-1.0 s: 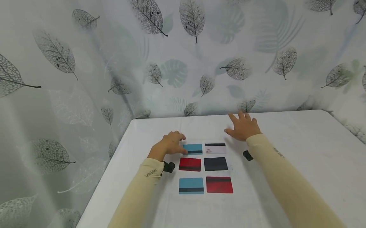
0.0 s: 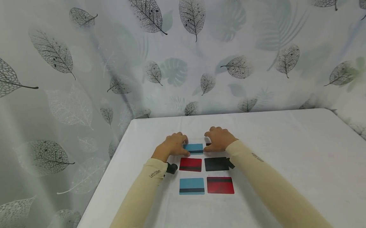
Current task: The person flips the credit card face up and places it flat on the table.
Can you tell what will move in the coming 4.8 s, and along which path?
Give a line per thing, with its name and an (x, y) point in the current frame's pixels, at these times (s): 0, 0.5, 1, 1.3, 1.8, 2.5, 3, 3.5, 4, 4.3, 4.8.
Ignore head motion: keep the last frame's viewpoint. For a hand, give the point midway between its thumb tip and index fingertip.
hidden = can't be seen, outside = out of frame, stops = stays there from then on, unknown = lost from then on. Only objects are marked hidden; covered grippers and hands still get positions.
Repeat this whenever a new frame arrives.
blue credit card: (193, 149) (193, 148) (192, 147) (192, 147) (192, 146) (191, 145) (190, 144) (191, 144) (191, 142) stops
left hand: (190, 149) (189, 149) (189, 149) (189, 149) (190, 147) (189, 147) (188, 145) (189, 143) (190, 142) (191, 140) (193, 139)
right hand: (206, 142) (202, 147) (201, 148) (201, 149) (201, 146) (197, 146) stops

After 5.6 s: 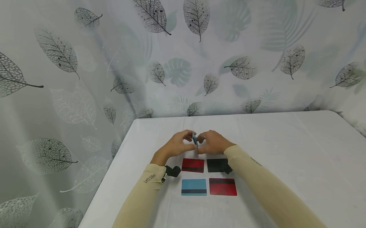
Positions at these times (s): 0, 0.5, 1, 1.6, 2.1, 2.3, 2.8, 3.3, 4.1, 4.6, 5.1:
blue credit card: (195, 140) (194, 141) (194, 140) (194, 142) (194, 143) (195, 144) (195, 144) (195, 146) stops
left hand: (198, 141) (196, 140) (197, 141) (198, 143) (197, 144) (196, 145) (195, 146) stops
right hand: (198, 147) (199, 136) (198, 138) (199, 141) (201, 142) (202, 142) (203, 144) (203, 146) stops

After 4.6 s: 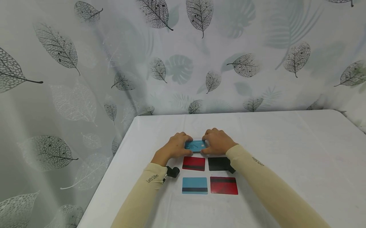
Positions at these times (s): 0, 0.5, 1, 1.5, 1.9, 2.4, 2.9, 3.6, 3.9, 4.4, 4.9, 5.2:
left hand: (194, 147) (194, 147) (194, 146) (199, 145) (209, 145) (216, 146) (215, 147) (215, 146) stops
right hand: (203, 146) (204, 146) (204, 145) (210, 145) (216, 145) (222, 147) (222, 147) (222, 147) (222, 147) (223, 147) (221, 146) (221, 145)

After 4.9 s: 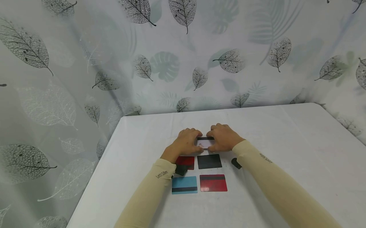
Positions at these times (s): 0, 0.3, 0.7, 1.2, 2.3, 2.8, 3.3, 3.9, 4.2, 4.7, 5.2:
pale pink credit card: (205, 142) (205, 143) (204, 142) (204, 141) (205, 139) (205, 138) (204, 136) stops
right hand: (210, 143) (210, 142) (209, 142) (207, 141) (207, 140) (206, 138) (205, 137) (204, 137) (205, 136) (205, 136) (206, 134)

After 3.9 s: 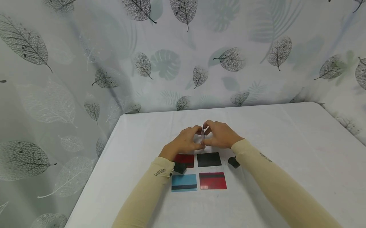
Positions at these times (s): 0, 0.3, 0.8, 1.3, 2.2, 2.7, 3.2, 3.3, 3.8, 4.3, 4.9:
pale pink credit card: (203, 135) (203, 134) (204, 133) (204, 133) (205, 135) (206, 136) (206, 138) (206, 138) (206, 140) stops
right hand: (204, 135) (205, 135) (205, 134) (206, 132) (210, 133) (212, 135) (212, 136) (212, 137) (213, 140) stops

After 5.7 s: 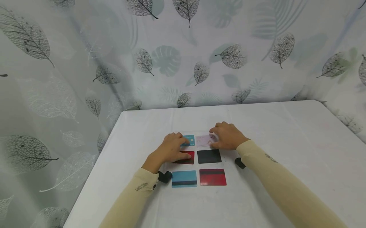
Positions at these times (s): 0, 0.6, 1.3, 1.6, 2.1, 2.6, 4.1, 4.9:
red credit card: (184, 160) (184, 160) (184, 158) (183, 158) (182, 156) (183, 156) (182, 154) (182, 151)
left hand: (192, 151) (186, 158) (185, 158) (184, 158) (182, 158) (182, 157) (181, 156) (179, 151)
right hand: (212, 140) (210, 140) (197, 151) (192, 157) (190, 157) (190, 158) (190, 155) (190, 153)

